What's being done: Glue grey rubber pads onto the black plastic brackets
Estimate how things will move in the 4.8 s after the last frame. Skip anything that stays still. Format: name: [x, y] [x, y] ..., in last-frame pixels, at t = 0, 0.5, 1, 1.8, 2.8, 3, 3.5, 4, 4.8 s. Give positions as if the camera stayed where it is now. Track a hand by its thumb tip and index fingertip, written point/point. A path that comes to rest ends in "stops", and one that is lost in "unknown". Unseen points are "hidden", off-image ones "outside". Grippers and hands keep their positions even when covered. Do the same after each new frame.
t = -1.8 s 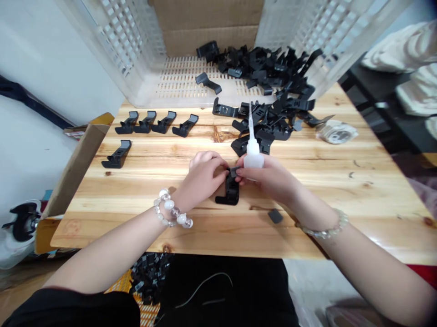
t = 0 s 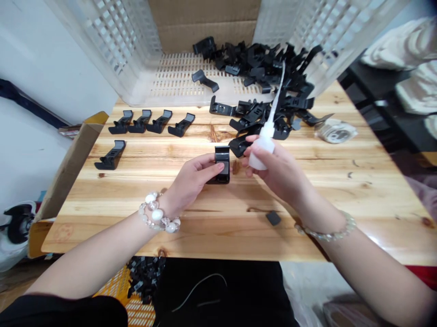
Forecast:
white glue bottle with long nozzle: [261, 152] [295, 127] [310, 118] [327, 127] [332, 126] [333, 125] [333, 125] [336, 124] [328, 127]
black plastic bracket: [221, 165] [217, 167] [223, 178] [225, 185] stops
grey rubber pad: [223, 168] [221, 169] [225, 179] [228, 183] stops
left hand: [229, 164]/[233, 160] [225, 165]/[226, 165] [229, 176]/[232, 178] [231, 182]/[236, 184] stops
right hand: [249, 146]/[248, 141] [302, 109]/[291, 114] [314, 105]/[320, 117] [316, 119]/[318, 130] [323, 119]/[322, 128] [323, 120]/[322, 127] [321, 121]/[319, 128] [325, 124]/[325, 129] [317, 125]/[319, 130]

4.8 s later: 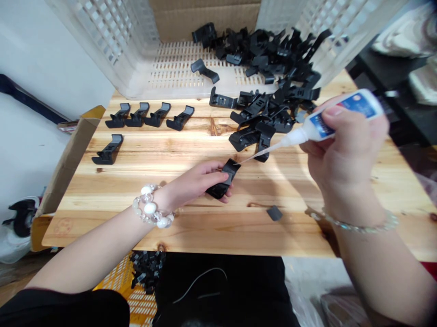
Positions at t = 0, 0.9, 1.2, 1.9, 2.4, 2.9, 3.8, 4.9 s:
white glue bottle with long nozzle: [337, 116] [331, 121] [335, 119] [326, 123] [329, 123] [328, 125] [340, 105] [251, 165]
black plastic bracket: [224, 178] [225, 179] [225, 179] [226, 179] [225, 179] [226, 179] [228, 170] [228, 173]
left hand: [232, 175]/[235, 177] [231, 176]/[237, 173] [230, 176]/[237, 171] [232, 177]/[238, 173] [232, 177]/[239, 171] [233, 177]/[238, 173] [233, 171]/[236, 163] [235, 170]/[234, 161]
right hand: [324, 115]/[326, 120] [316, 118]/[318, 119] [319, 117]/[319, 118] [310, 117]/[312, 122] [313, 120]/[312, 124] [311, 121]/[312, 125] [353, 91]/[339, 100] [232, 173]/[237, 172]

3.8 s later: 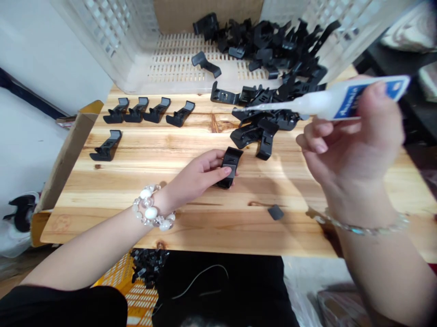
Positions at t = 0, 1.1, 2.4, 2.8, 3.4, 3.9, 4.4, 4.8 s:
white glue bottle with long nozzle: [352, 100] [253, 163] [261, 154] [262, 154] [268, 147] [268, 146] [273, 142] [269, 146]
black plastic bracket: [229, 168] [228, 171] [233, 172] [234, 173] [236, 173] [236, 173] [231, 177] [228, 181]
left hand: [234, 169]/[238, 161] [237, 168]/[236, 159] [239, 173]/[237, 160] [240, 174]/[237, 161] [240, 176]/[239, 161] [240, 176]/[240, 162] [240, 174]/[244, 165] [237, 174]/[243, 171]
right hand: [368, 84]/[350, 95] [234, 171]/[239, 170] [241, 161]/[245, 159] [241, 161]/[246, 160] [238, 162]/[249, 156] [238, 163]/[250, 157] [244, 160]/[256, 156] [241, 161]/[251, 159]

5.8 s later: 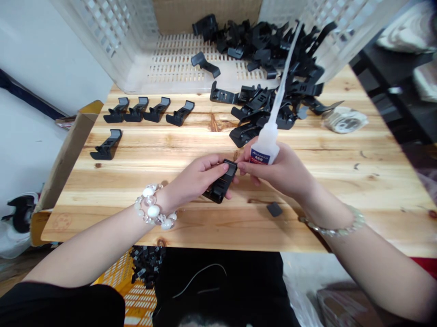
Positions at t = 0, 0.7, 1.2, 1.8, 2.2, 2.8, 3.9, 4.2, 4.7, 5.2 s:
white glue bottle with long nozzle: [265, 148] [286, 128] [291, 126] [306, 116] [289, 118] [303, 115] [296, 120] [259, 150] [254, 159] [257, 150]
black plastic bracket: [222, 181] [174, 150] [139, 141] [129, 141] stops
grey rubber pad: [230, 167] [185, 136] [148, 136] [133, 129] stops
black plastic bracket: hidden hidden hidden [267, 143] [267, 143] hidden [263, 126] [243, 164] [238, 174] [225, 170]
grey rubber pad: [274, 209] [274, 209] [274, 209] [274, 209] [274, 209] [274, 209] [241, 162] [230, 146] [227, 155] [230, 166]
left hand: [232, 165]/[234, 172] [191, 133]/[188, 140] [149, 143]/[132, 128] [207, 151]/[200, 139] [250, 135]/[247, 127] [276, 150]/[284, 145] [279, 214]/[282, 211] [235, 142]/[234, 138] [229, 154]/[225, 148] [232, 177]/[240, 156]
right hand: [237, 166]/[246, 162] [253, 144]/[265, 143] [255, 143]/[268, 144] [274, 127]/[286, 127] [275, 133]/[276, 128] [281, 129]/[285, 123] [272, 135]/[274, 129] [245, 168]/[248, 165] [238, 176]/[246, 177] [234, 168]/[238, 165]

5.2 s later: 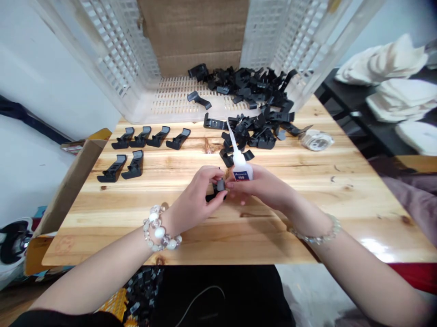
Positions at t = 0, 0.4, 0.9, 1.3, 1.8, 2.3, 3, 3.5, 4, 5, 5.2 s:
white glue bottle with long nozzle: [242, 170] [252, 160] [248, 165] [244, 165] [240, 171] [240, 173] [246, 165] [249, 163] [243, 169] [246, 168] [243, 170]
black plastic bracket: [216, 191] [216, 191] [215, 187] [214, 183] [210, 180] stops
grey rubber pad: [221, 184] [230, 170] [225, 173] [224, 174] [224, 181] [223, 179] [219, 175] stops
left hand: [224, 193]/[227, 176] [210, 175]/[211, 160] [213, 171]/[211, 173] [220, 180]/[219, 168] [216, 172]/[218, 169] [223, 180]/[224, 169] [219, 177]/[218, 170] [219, 178]/[218, 167] [221, 180]/[220, 166] [217, 178]/[217, 167] [216, 176]/[217, 168]
right hand: [224, 186]/[228, 183] [233, 173]/[233, 166] [229, 178]/[230, 174] [225, 178]/[231, 171] [226, 182]/[228, 179] [229, 183]/[227, 180] [230, 176]/[233, 173] [230, 174]/[235, 170] [223, 183]/[230, 174] [223, 182]/[231, 174] [222, 185]/[226, 173]

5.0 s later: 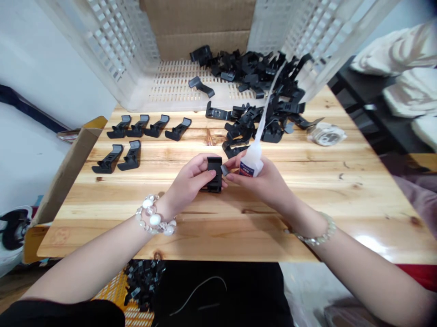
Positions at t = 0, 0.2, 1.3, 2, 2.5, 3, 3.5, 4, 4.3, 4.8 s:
white glue bottle with long nozzle: [251, 162] [248, 164] [239, 169] [274, 140] [293, 124] [314, 129] [307, 132] [304, 133] stops
black plastic bracket: [213, 174] [213, 174] [220, 176] [220, 176] [220, 176] [218, 179] [220, 183] stops
grey rubber pad: [225, 170] [223, 169] hidden [223, 178] [221, 178] [220, 180] [222, 182] stops
left hand: [219, 172]/[219, 160] [218, 170]/[219, 161] [225, 170]/[225, 162] [229, 178]/[227, 166] [226, 178]/[226, 177] [229, 180]/[226, 170] [230, 184]/[227, 180] stops
right hand: [226, 176]/[235, 168] [225, 179]/[229, 167] [223, 174]/[228, 174] [261, 138]/[263, 143] [280, 128]/[291, 123] [305, 124]/[318, 135] [292, 130]/[311, 135] [288, 133]/[306, 137] stops

